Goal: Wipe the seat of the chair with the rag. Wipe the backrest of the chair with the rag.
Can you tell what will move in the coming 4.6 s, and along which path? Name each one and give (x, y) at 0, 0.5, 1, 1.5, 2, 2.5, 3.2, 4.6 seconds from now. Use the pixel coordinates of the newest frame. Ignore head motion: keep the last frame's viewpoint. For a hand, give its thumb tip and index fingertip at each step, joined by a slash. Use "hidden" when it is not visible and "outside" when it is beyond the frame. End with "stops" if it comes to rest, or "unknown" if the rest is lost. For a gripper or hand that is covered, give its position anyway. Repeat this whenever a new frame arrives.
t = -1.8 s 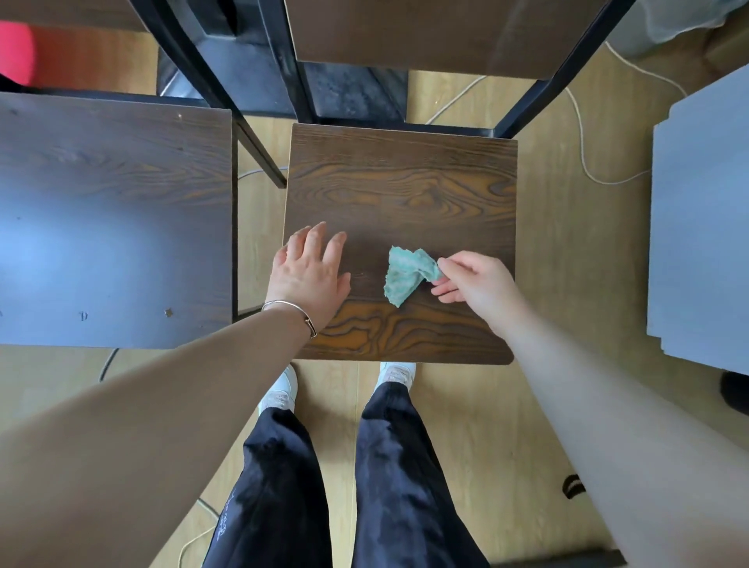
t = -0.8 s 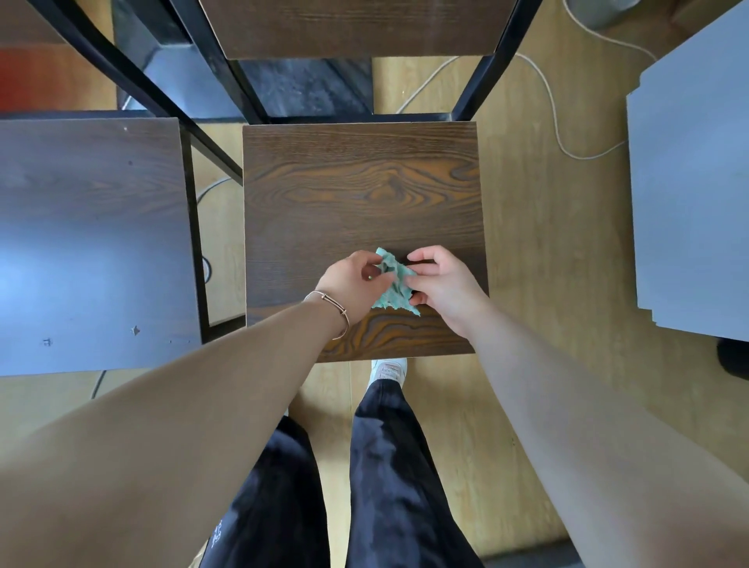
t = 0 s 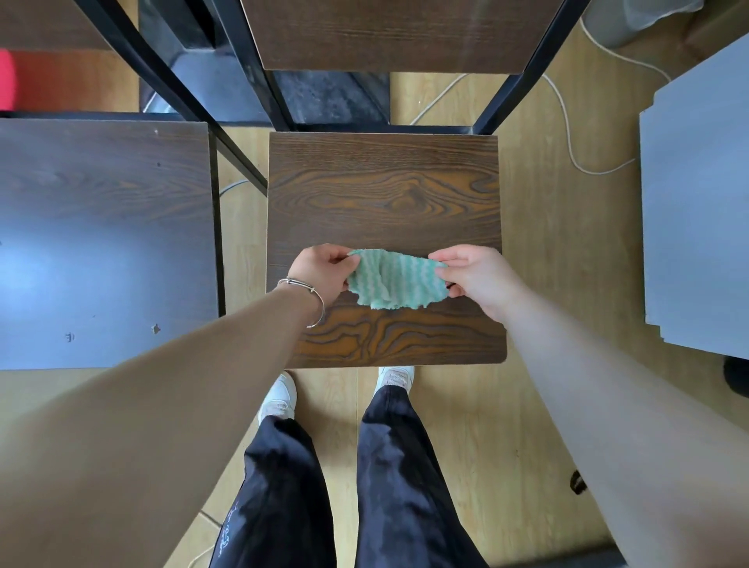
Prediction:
light green rag: (397, 279) (407, 217) (404, 270) (366, 273) (364, 270) (379, 150) (328, 321) (279, 1)
left hand: (357, 257)/(362, 259) (351, 227)/(359, 221) (348, 290)/(347, 262) (319, 289)/(303, 248) (297, 288)/(279, 248) (293, 245)/(274, 205) (275, 305)/(265, 261) (206, 98)/(156, 7)
right hand: (437, 272)/(430, 258) (460, 226)/(460, 215) (459, 269)/(475, 256) (375, 278)/(377, 255) (368, 292)/(364, 269) (385, 149)/(385, 125) (337, 332)/(333, 323) (291, 38)/outside

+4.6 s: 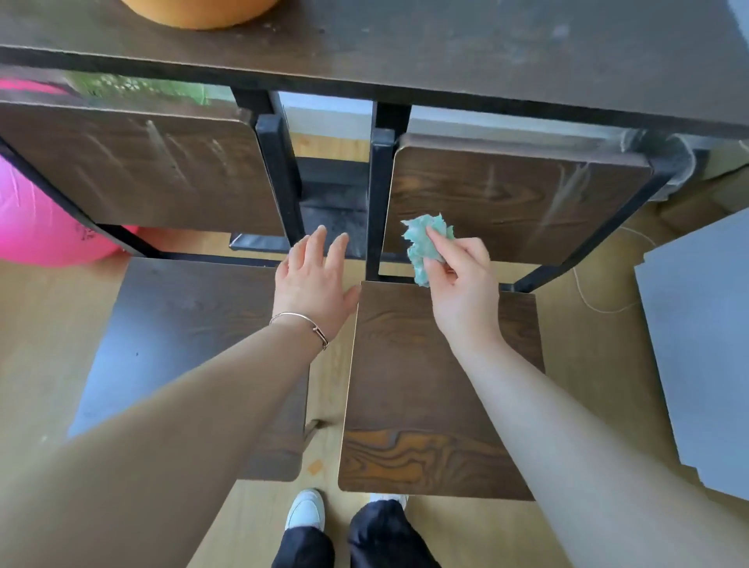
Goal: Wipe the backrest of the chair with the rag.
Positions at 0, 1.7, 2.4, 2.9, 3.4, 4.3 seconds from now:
light green rag: (426, 242) (366, 212) (400, 235) (427, 208) (436, 237) (394, 261)
left hand: (357, 281)/(339, 231) (332, 288)/(315, 236) (359, 272)/(341, 219) (387, 293)/(369, 235) (389, 303)/(373, 248) (372, 303)/(354, 254)
right hand: (430, 261)/(433, 229) (366, 233)/(371, 215) (400, 238)/(405, 253) (429, 212)/(436, 225) (435, 249)/(447, 255) (400, 265)/(398, 269)

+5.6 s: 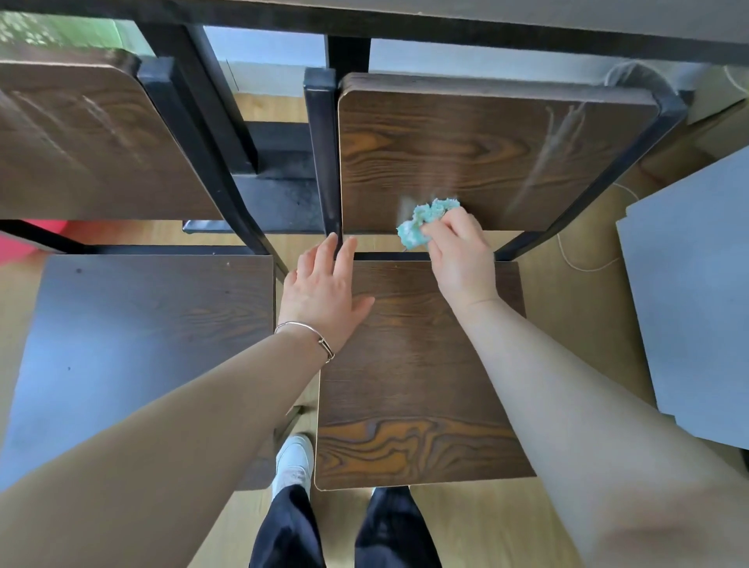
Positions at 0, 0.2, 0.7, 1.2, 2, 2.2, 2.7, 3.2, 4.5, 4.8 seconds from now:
light green rag: (425, 221) (436, 204) (494, 130) (462, 215) (496, 219) (524, 189) (568, 144) (562, 176) (577, 205) (527, 250)
left hand: (372, 293)/(347, 233) (380, 293)/(354, 231) (414, 282)/(395, 213) (408, 296)/(385, 235) (433, 299)/(411, 240) (440, 296)/(417, 235) (498, 259)/(478, 192) (501, 254)/(477, 183) (501, 280)/(484, 214) (474, 290)/(455, 234)
right hand: (431, 232)/(424, 231) (445, 215)/(434, 214) (495, 156)/(496, 146) (467, 232)/(464, 223) (503, 237)/(503, 231) (532, 208)/(524, 205) (569, 169)/(568, 160) (567, 195)/(563, 188) (584, 222)/(581, 223) (535, 263)/(533, 261)

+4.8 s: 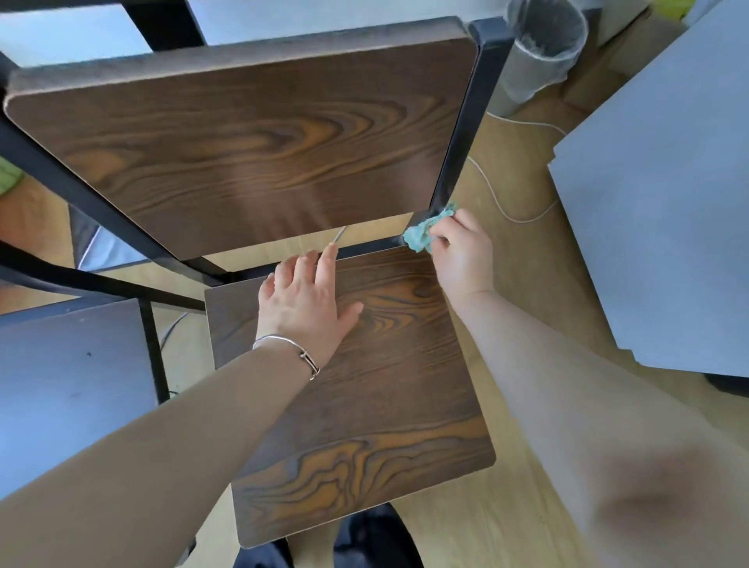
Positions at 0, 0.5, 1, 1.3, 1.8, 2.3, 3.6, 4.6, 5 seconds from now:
light green rag: (426, 230) (416, 242) (328, 258) (304, 275) (268, 283) (231, 349) (258, 550) (377, 343) (363, 322)
left hand: (360, 295)/(325, 234) (333, 296)/(297, 244) (278, 316)/(235, 265) (238, 338)/(189, 288) (192, 364)/(142, 315) (170, 404)/(121, 352) (184, 509)/(155, 446) (279, 419)/(249, 356) (297, 400)/(266, 343)
right hand: (438, 242)/(435, 240) (419, 252)/(422, 239) (322, 266)/(330, 254) (300, 289)/(307, 273) (265, 296)/(273, 278) (237, 370)/(236, 357) outside (370, 338)/(408, 315) (362, 329)/(372, 299)

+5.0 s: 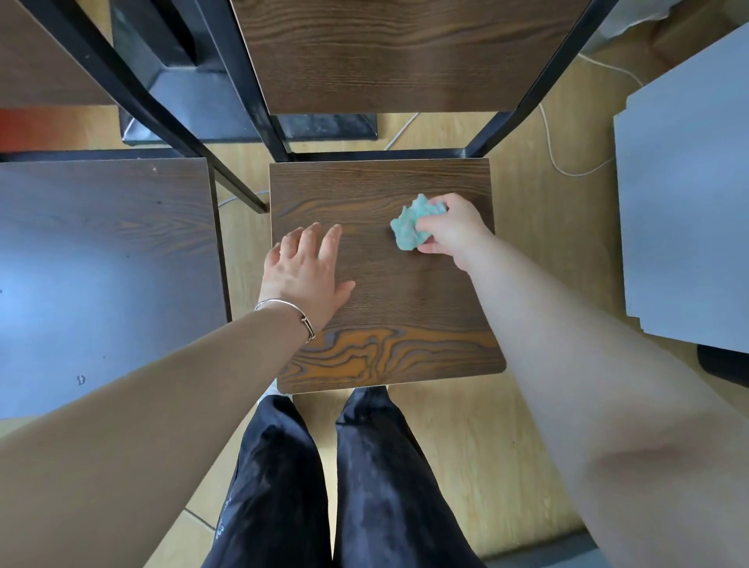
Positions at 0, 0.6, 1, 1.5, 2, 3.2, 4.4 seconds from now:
light green rag: (415, 223) (451, 228) (463, 215) (459, 201) (455, 209) (448, 197) (394, 282)
left hand: (352, 274)/(333, 217) (361, 273)/(345, 214) (353, 279)/(335, 221) (345, 282)/(326, 227) (354, 281)/(338, 226) (330, 272)/(311, 219) (287, 317)/(270, 263)
right hand: (415, 228)/(426, 203) (440, 225)/(451, 211) (452, 211)/(467, 205) (465, 198)/(475, 162) (462, 206)/(451, 198) (455, 204)/(450, 182) (397, 288)/(394, 272)

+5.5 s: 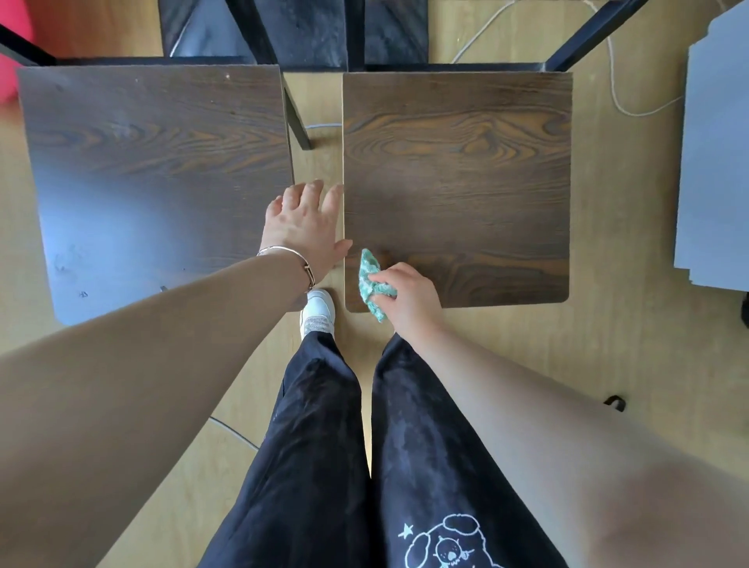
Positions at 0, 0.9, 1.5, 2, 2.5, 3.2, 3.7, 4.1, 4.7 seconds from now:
light green rag: (374, 286) outside outside outside outside outside outside outside outside
left hand: (349, 234)/(335, 178) outside outside outside outside outside (517, 30)/outside (459, 58)/outside (400, 75)/outside
right hand: (378, 294)/(375, 275) outside outside outside outside outside outside outside outside

